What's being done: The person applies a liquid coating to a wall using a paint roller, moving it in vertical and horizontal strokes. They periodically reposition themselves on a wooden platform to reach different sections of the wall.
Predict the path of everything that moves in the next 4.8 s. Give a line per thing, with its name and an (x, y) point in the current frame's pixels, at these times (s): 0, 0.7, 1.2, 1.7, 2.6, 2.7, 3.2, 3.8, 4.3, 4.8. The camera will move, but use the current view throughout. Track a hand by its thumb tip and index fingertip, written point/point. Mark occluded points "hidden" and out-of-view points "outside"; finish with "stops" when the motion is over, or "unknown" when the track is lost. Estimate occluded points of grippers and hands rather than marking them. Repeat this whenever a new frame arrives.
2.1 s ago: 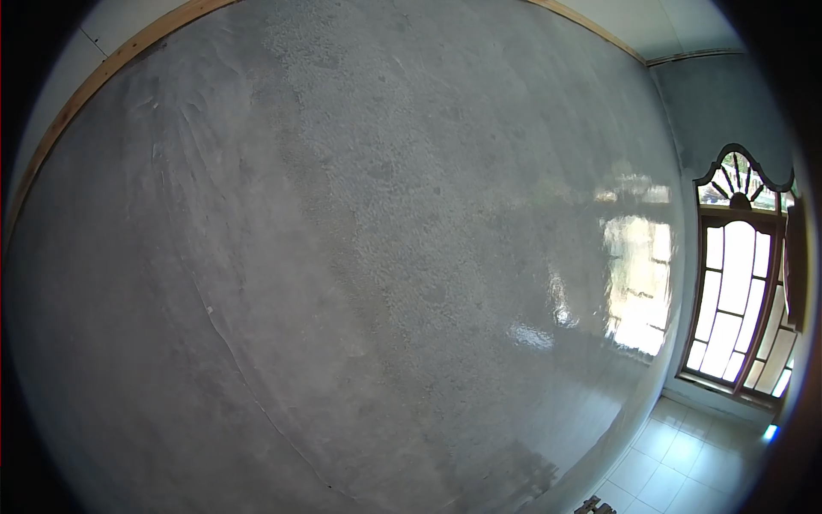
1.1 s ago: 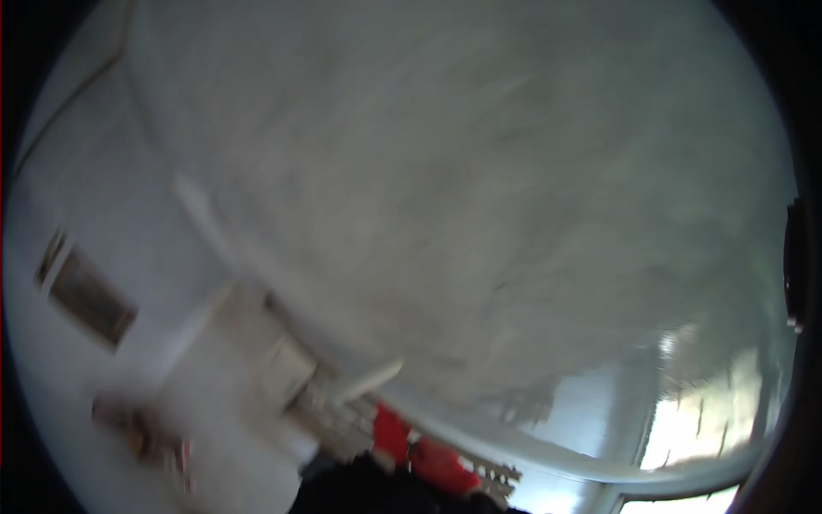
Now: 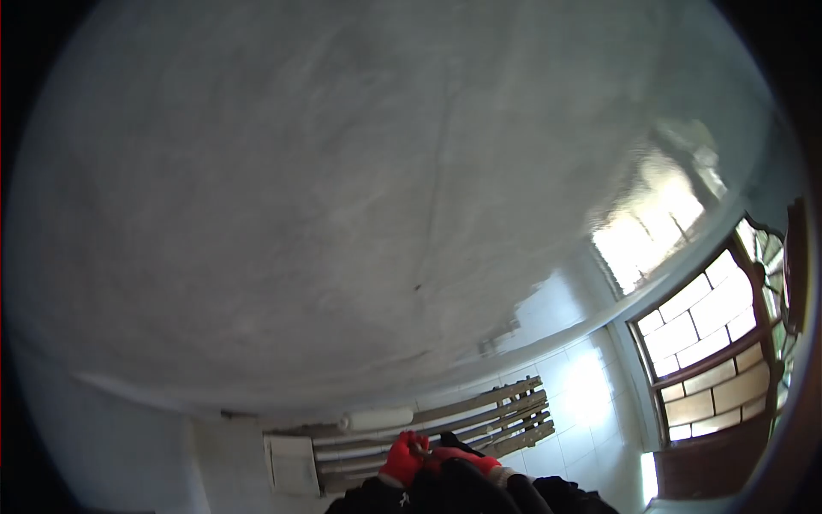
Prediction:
paint roller: (378, 419) (277, 443) (112, 385) hidden hidden hidden hidden hidden hidden hidden
left hand: (408, 432)/(411, 435) (318, 458)/(343, 463) outside (306, 444)/(342, 405) (255, 410)/(288, 392) (255, 407)/(289, 390) (180, 416)/(199, 373) (164, 303)/(155, 264) (148, 332)/(156, 274) (166, 319)/(171, 276)
right hand: (434, 462)/(427, 453) (390, 485)/(378, 463) (352, 503)/(333, 497) (559, 301)/(670, 227) unknown

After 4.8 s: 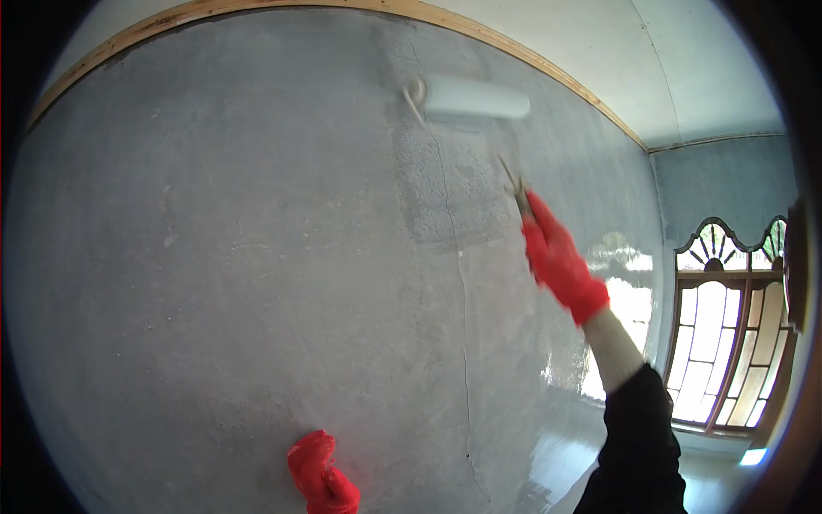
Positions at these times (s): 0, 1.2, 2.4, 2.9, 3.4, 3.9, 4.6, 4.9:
paint roller: (473, 99) (513, 213) (522, 159) (516, 128) (499, 86) (504, 257) (486, 192) (499, 467)
right hand: (527, 223)/(526, 200) (554, 352)/(560, 318) (555, 297)/(560, 265) (551, 248)/(549, 226) (535, 165)/(527, 160) (537, 392)/(549, 360) (526, 336)/(536, 302) outside/(525, 512)

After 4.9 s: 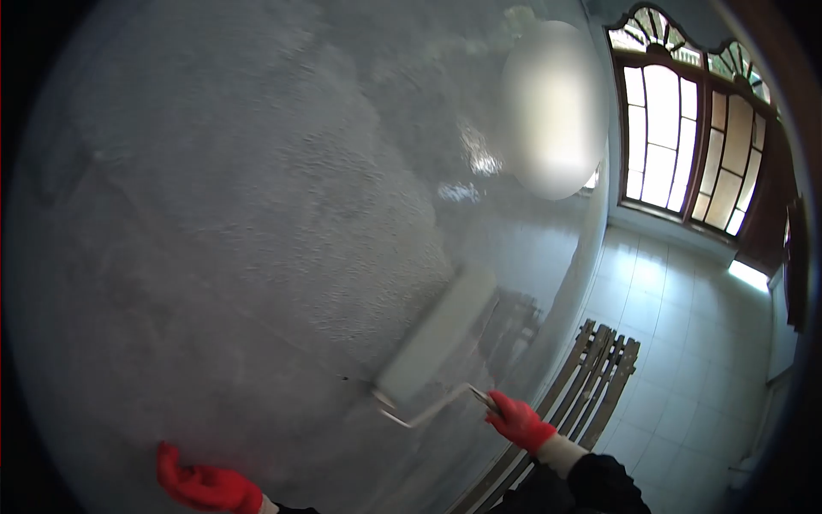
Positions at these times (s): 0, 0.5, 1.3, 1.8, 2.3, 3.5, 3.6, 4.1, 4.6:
paint roller: (435, 337) (358, 285) (387, 301) (463, 407) (462, 388) (480, 399) (476, 395) (480, 397) (487, 403)
left hand: (186, 467)/(165, 448) (180, 465)/(155, 446) (460, 453)/(452, 432) (501, 437)/(506, 437) (503, 424)/(507, 429) (514, 424)/(517, 430) stops
right hand: (485, 415)/(488, 391) (462, 396)/(467, 377) (473, 412)/(482, 402) (513, 462)/(522, 450) (515, 449)/(524, 441) (526, 450)/(540, 447) stops

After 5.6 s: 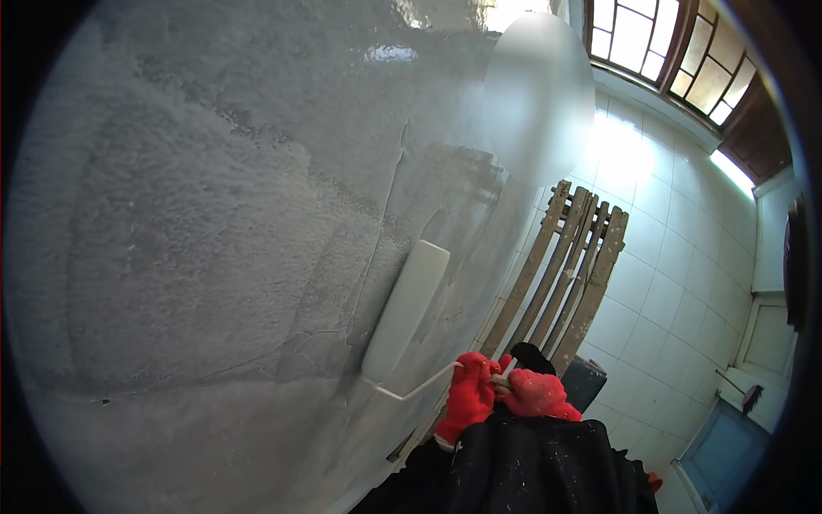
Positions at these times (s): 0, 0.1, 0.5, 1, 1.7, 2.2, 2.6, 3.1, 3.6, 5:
paint roller: (405, 311) (390, 315) (429, 314) (436, 311) (262, 274) (226, 247) hidden hidden (281, 205) (453, 299)
left hand: (472, 358)/(477, 357) (465, 362)/(472, 361) (478, 346)/(484, 339) (487, 347)/(488, 340) (413, 415)/(396, 361) outside unknown
right hand: (497, 391)/(513, 381) (492, 395)/(505, 383) (503, 378)/(519, 372) (505, 372)/(520, 366) (443, 411)/(470, 394) (428, 416)/(457, 396) unknown

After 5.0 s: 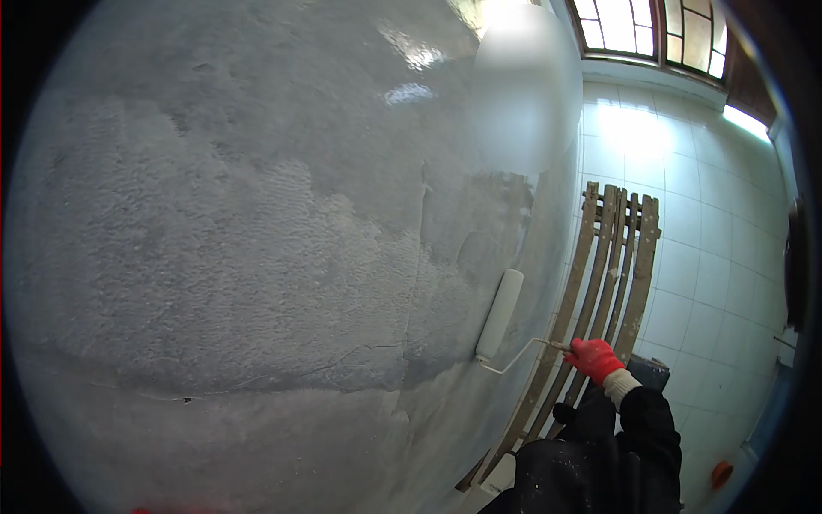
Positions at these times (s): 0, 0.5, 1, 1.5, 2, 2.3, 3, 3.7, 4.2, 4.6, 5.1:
paint roller: (500, 315) (426, 278) hidden hidden hidden (212, 158) (509, 343) (501, 338) (388, 321) (123, 245) hidden
left hand: outside outside/(139, 512) outside/(156, 507) (191, 498)/(179, 488) outside/(171, 507) outside/(155, 508) outside/(141, 507) outside unknown
right hand: (565, 355)/(579, 349) (537, 349)/(554, 337) (77, 270)/(116, 244) unknown

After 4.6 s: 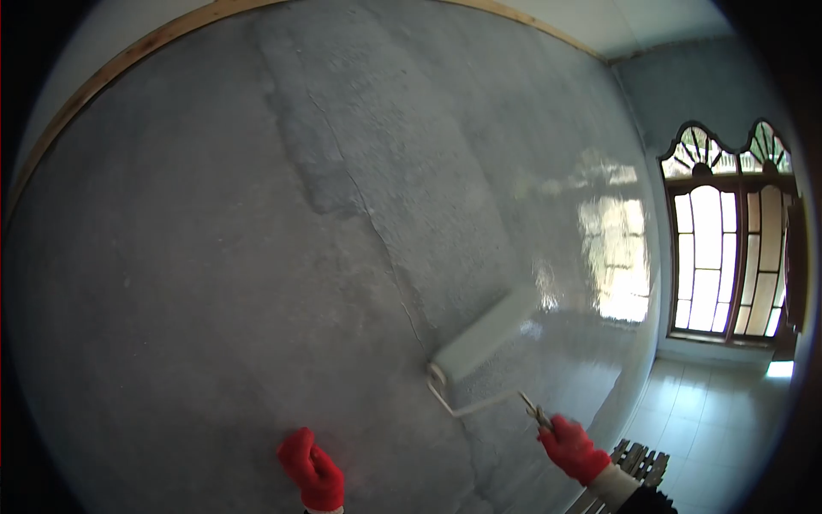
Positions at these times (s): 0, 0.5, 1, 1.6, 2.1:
paint roller: (485, 334) (299, 28) (326, 42) (608, 366) (533, 509)
left hand: (309, 446)/(305, 432) (316, 441)/(313, 429) (306, 451)/(297, 438) (239, 489)/(223, 476) (284, 506)/(255, 497)
right hand: (540, 430)/(550, 431) (372, 82)/(404, 112) (336, 46)/(363, 66) (645, 437)/(651, 423) outside/(576, 507)

